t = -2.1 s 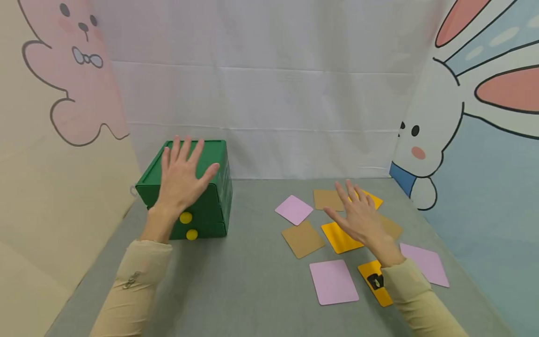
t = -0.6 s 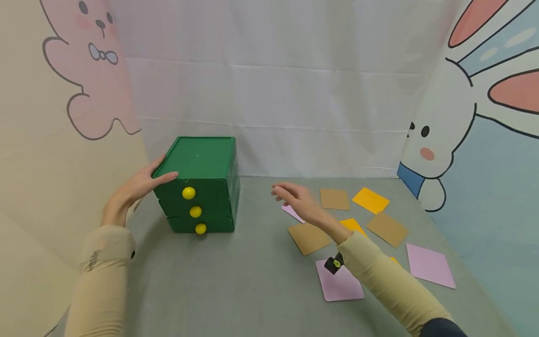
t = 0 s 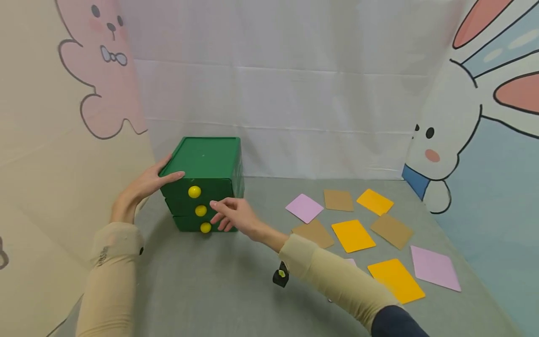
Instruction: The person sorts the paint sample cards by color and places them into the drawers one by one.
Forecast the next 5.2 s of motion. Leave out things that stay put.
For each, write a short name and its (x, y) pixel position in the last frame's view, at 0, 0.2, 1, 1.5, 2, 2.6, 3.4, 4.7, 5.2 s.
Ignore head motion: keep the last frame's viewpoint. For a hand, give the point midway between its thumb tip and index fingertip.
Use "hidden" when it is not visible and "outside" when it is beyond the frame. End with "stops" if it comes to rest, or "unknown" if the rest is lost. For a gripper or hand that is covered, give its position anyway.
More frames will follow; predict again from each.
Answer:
green top drawer with yellow knob: (197, 189) (197, 189) (197, 189) (197, 190) (196, 191) (195, 192) (190, 201) (186, 213) (187, 215)
right hand: (211, 208) (198, 210) (188, 195) (189, 196) (188, 198) (186, 203) (181, 218) (172, 243) (172, 246)

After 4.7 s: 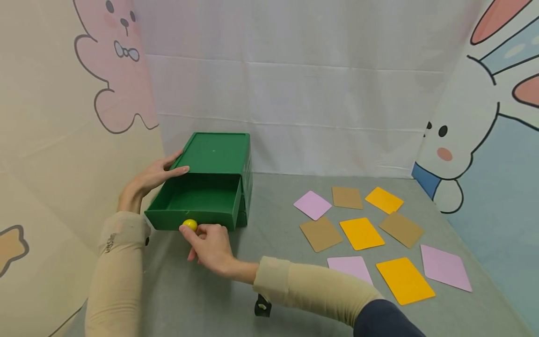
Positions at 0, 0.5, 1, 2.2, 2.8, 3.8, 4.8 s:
pink paint sample card: (350, 271) (350, 271) (350, 271) (350, 271) (346, 277) (320, 255) (271, 206)
right hand: (182, 236) (181, 240) (213, 249) (342, 267) (345, 279) (323, 256) (273, 207)

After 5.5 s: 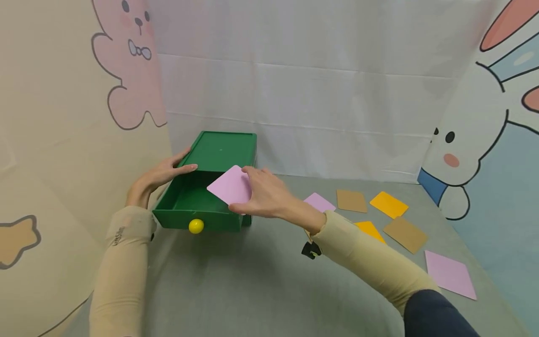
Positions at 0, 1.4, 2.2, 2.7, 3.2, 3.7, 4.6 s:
pink paint sample card: (231, 187) (216, 205) stops
pink paint sample card: (319, 203) (319, 203) (313, 204) (314, 205) (312, 204) (306, 203) (290, 201)
right hand: (235, 188) (239, 172) (310, 201) (315, 205) (312, 204) (307, 203) (293, 200)

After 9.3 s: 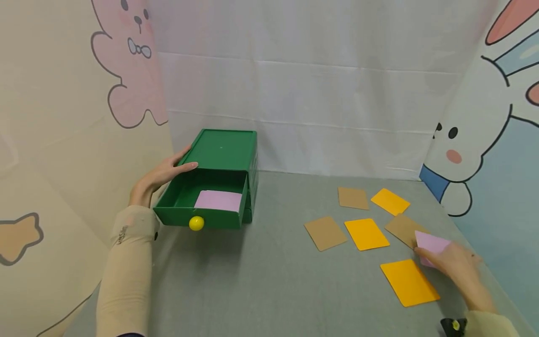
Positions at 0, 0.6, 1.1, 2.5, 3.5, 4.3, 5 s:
pink paint sample card: (433, 247) (405, 222) (378, 207) (290, 179) (232, 173) (214, 197) (214, 197)
right hand: (432, 248) (407, 222) (379, 206) (292, 179) (234, 171) (215, 183) (193, 246)

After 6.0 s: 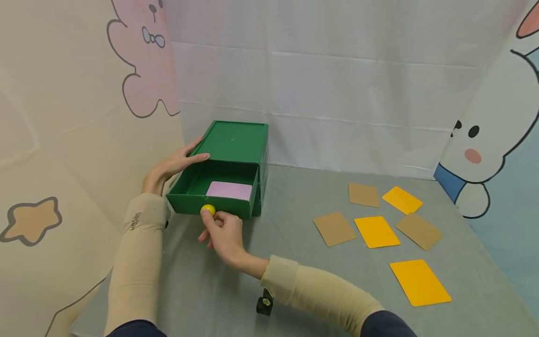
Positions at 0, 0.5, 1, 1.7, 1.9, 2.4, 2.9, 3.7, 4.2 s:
green top drawer with yellow knob: (213, 194) (216, 189) (219, 183) (223, 176) stops
right hand: (200, 219) (204, 209) (209, 197) (215, 186) (216, 183) (219, 184) (221, 198) (219, 199) (217, 207)

